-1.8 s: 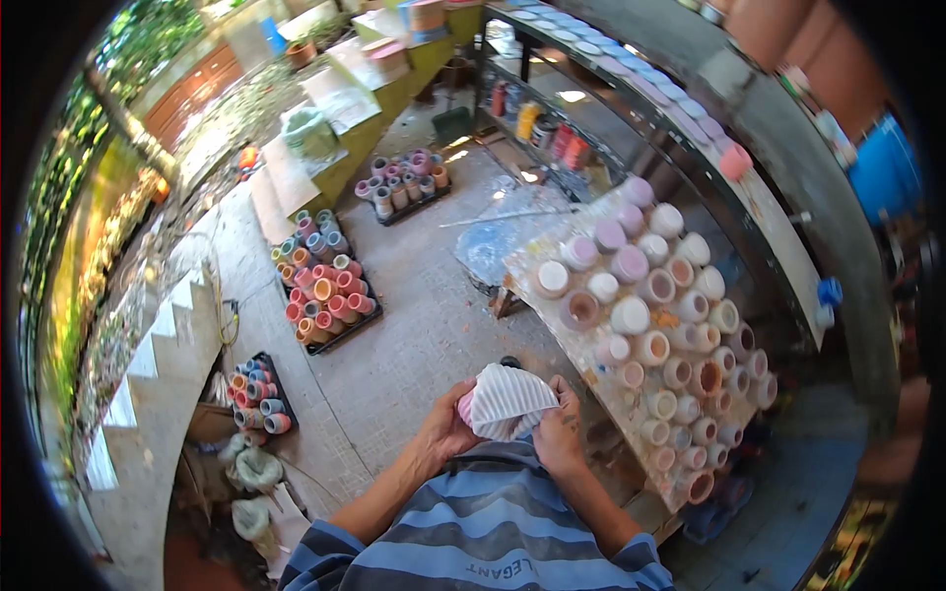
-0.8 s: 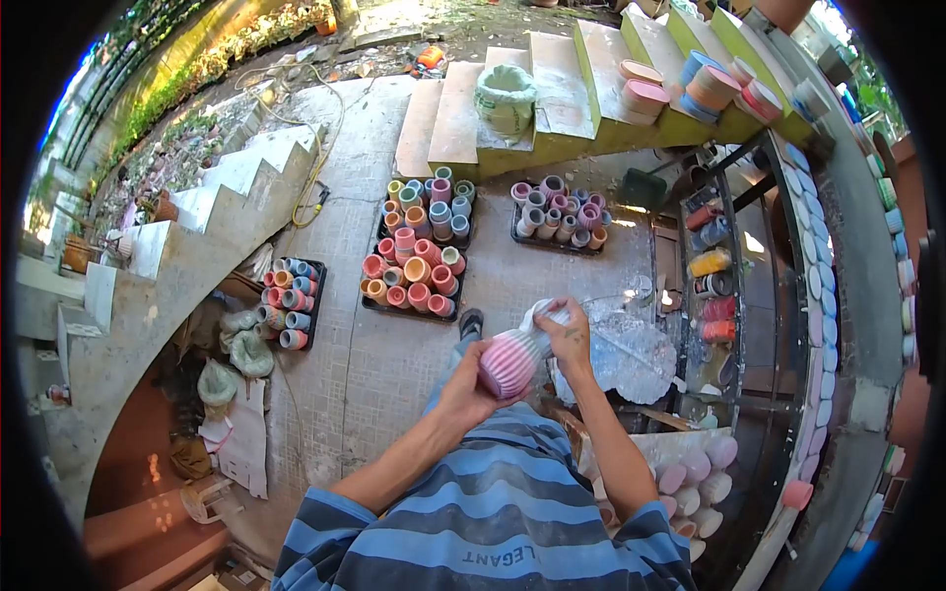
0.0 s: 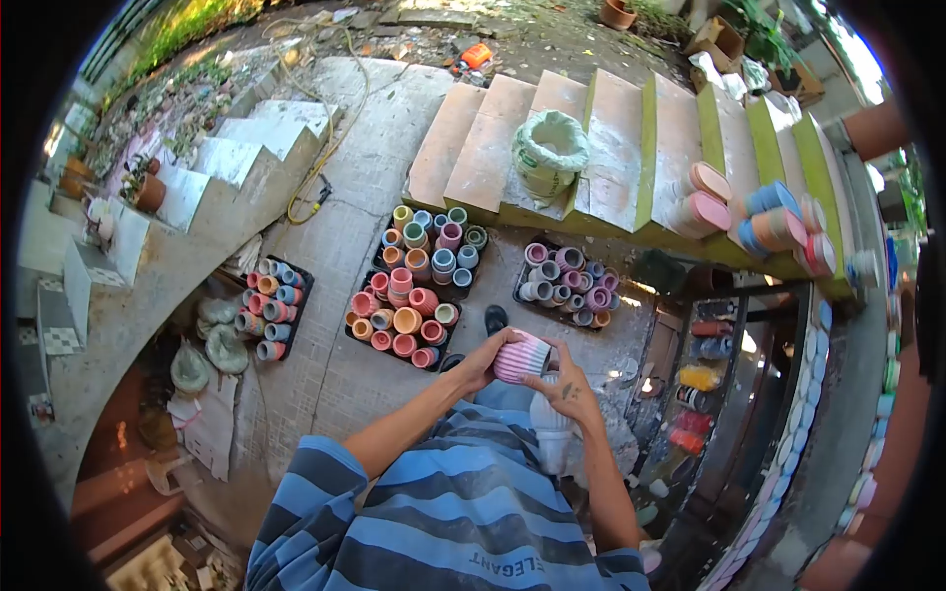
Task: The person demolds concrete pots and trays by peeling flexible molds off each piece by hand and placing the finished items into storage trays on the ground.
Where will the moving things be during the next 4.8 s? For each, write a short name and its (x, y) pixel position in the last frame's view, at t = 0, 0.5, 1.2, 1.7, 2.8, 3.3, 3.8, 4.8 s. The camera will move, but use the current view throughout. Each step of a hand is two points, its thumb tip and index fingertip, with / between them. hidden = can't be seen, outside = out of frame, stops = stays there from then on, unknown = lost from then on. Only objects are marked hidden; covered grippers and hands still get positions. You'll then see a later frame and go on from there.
pink ribbed concrete pot: (520, 358) (491, 267) (477, 230) stops
white ribbed flexible pot mold: (551, 421) (518, 301) (500, 409) (485, 392) (418, 543) outside outside outside
left hand: (516, 334)/(526, 338) (528, 319)/(510, 315) (508, 404)/(491, 402) (491, 392)/(474, 387) (431, 511)/(431, 496) outside outside outside
right hand: (520, 380)/(543, 343) (495, 271)/(510, 258) (476, 235)/(480, 220) (480, 238)/(488, 238) (469, 531)/(448, 516) outside outside outside

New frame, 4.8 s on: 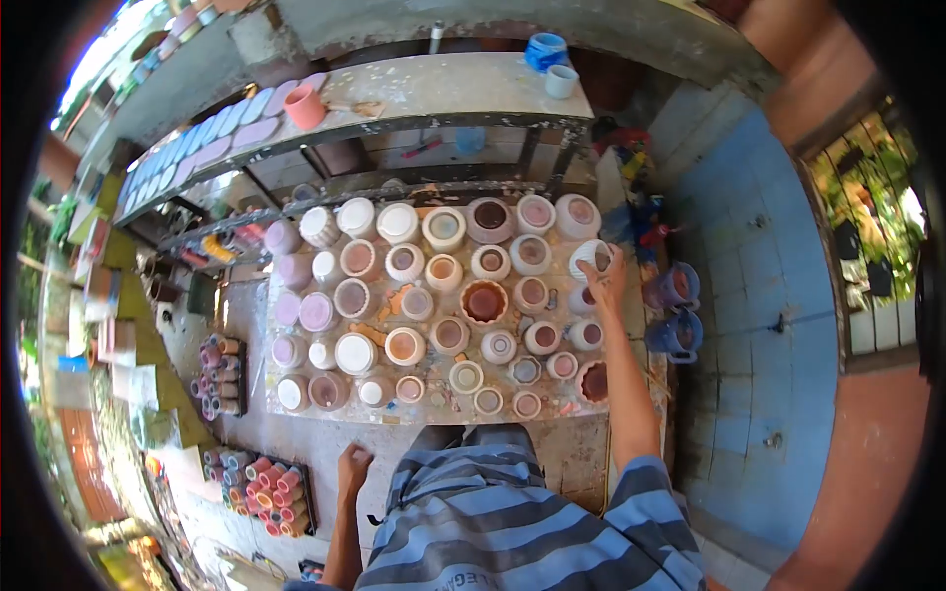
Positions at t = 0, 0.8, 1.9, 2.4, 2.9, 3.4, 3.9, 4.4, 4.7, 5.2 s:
white ribbed flexible pot mold: (591, 260) (529, 266) hidden hidden hidden hidden hidden hidden hidden hidden
blue marbled oval tray: (126, 187) (126, 187) (126, 187) (126, 187) (126, 187) (128, 182) (115, 188) (105, 218) (96, 225) (106, 215)
translucent oval tray mold: hidden hidden (125, 190) (125, 190) (125, 190) (128, 183) (116, 190) (107, 220) (98, 232) (87, 245)
left hand: (372, 459)/(364, 456) (420, 525)/(419, 527) (277, 507)/(281, 508) (187, 459)/(190, 461) (115, 314)/(118, 317) (132, 195)/(124, 183) (121, 196)/(109, 194) (98, 222)/(103, 220) (96, 234)/(99, 232) (82, 253)/(85, 251)
right hand: (578, 265)/(609, 248) (415, 337)/(416, 332) (177, 424)/(176, 420) (151, 383)/(154, 379) (161, 320)/(165, 319) (122, 213)/(125, 211) (117, 191)/(122, 190) (110, 205)/(116, 206) (94, 233)/(100, 213) (106, 204)/(112, 208)

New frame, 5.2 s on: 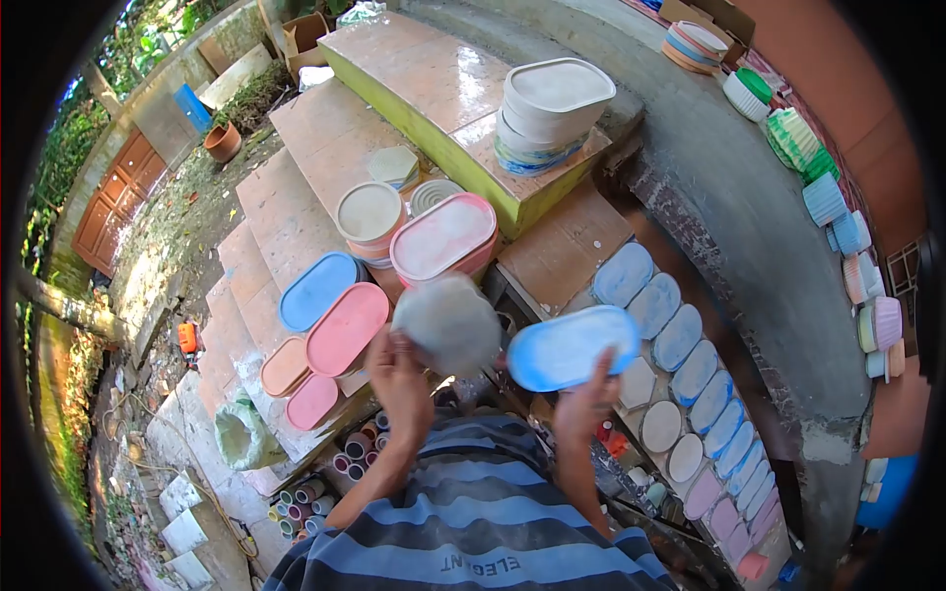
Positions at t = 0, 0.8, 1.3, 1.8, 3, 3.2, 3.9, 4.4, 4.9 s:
blue marbled oval tray: (573, 349) (546, 354) (600, 369) (676, 390) (529, 428) (488, 401) (263, 453) (250, 427) (238, 390)
translucent oval tray mold: (446, 324) (508, 446) (502, 418) (589, 253) (560, 241) stops
left hand: (409, 330)/(424, 335) (523, 379)/(529, 382) (476, 352)/(498, 359) (598, 221)/(592, 209) (493, 394)/(510, 408) (466, 388)/(471, 378) (286, 470)/(273, 424) (268, 451)/(272, 396) (268, 409)/(230, 384)
right hand: (609, 350)/(594, 349) (574, 350)/(545, 339) (644, 343)/(612, 328) (703, 379)/(692, 364) (522, 422)/(520, 392) (487, 387)/(486, 371) (310, 452)/(297, 438) (301, 483)/(260, 430) (346, 452)/(326, 428)

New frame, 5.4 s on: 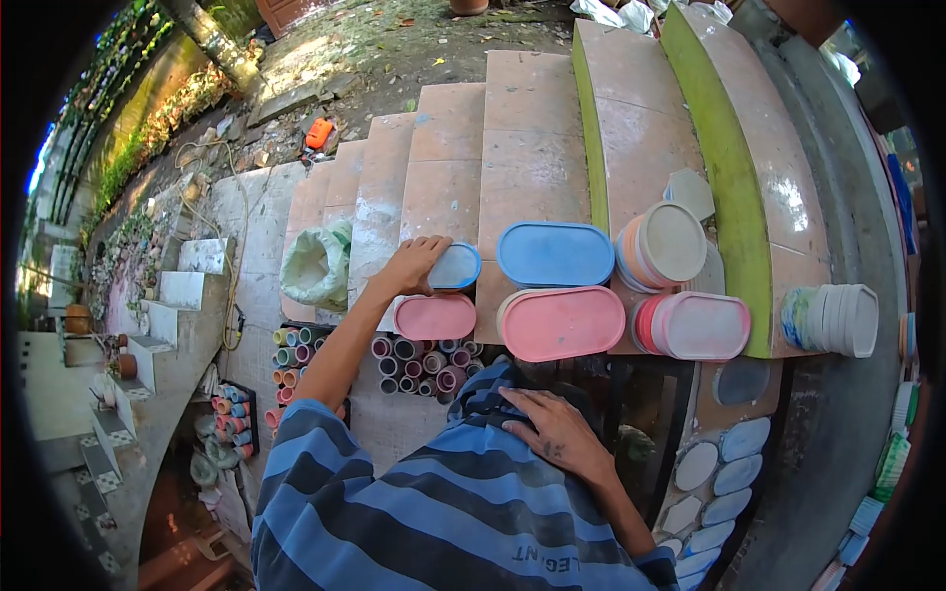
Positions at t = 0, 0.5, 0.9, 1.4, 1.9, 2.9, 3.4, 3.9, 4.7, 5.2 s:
blue marbled oval tray: (743, 439) (743, 439) (743, 439) (743, 439) (744, 436) (710, 513) (550, 515) (556, 509) (534, 568) (522, 572)
translucent oval tray mold: (743, 440) (743, 440) (743, 440) (743, 440) (742, 437) (709, 514) (545, 516) (444, 481) (484, 579) (477, 583)
left hand: (428, 294)/(449, 241) (428, 299)/(447, 244) (426, 299)/(444, 243) (433, 298)/(436, 241) (390, 282)/(383, 269) (640, 494)/(645, 477) (534, 504)/(540, 512) (410, 485)/(413, 481) (530, 556)/(529, 556) (525, 558)/(516, 559)

